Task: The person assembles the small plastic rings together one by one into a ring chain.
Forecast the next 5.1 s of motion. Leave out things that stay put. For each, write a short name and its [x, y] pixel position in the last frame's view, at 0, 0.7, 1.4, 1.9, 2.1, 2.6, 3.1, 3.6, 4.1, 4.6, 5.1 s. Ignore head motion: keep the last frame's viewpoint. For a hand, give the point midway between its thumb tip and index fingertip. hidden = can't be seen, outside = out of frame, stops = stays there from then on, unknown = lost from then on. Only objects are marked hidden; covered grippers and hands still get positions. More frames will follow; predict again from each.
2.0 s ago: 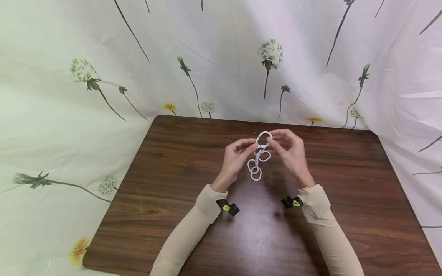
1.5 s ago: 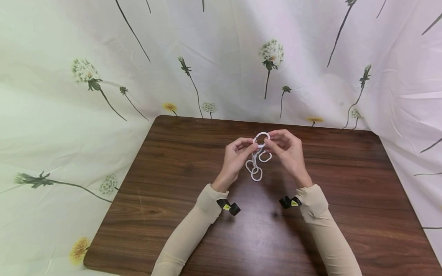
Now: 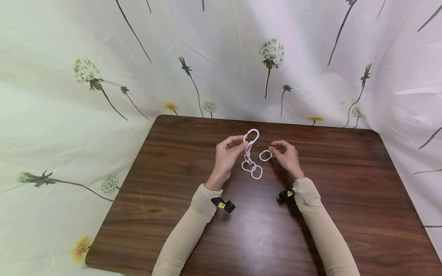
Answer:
single white plastic ring: [266, 155] [265, 155] [266, 155] [266, 155] [266, 156] [267, 155] [271, 153] [273, 154] [268, 145] [264, 139] [264, 137]
right hand: [262, 146] [257, 152] [256, 153] [256, 154] [255, 156] [257, 155] [261, 152] [264, 153] [261, 143] [257, 137] [257, 134]

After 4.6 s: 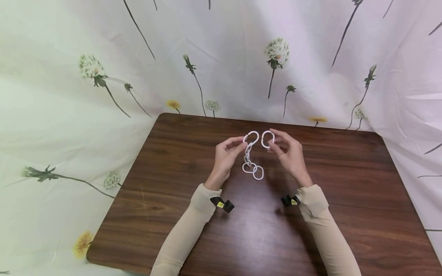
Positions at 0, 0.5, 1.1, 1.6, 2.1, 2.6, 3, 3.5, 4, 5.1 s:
single white plastic ring: [268, 139] [268, 137] [264, 137] [264, 138] [262, 137] [262, 138] [260, 137] [268, 132] [267, 132] [259, 133]
left hand: [237, 142] [239, 142] [242, 143] [244, 143] [245, 143] [245, 143] [245, 142] [242, 143] [244, 146] [246, 129]

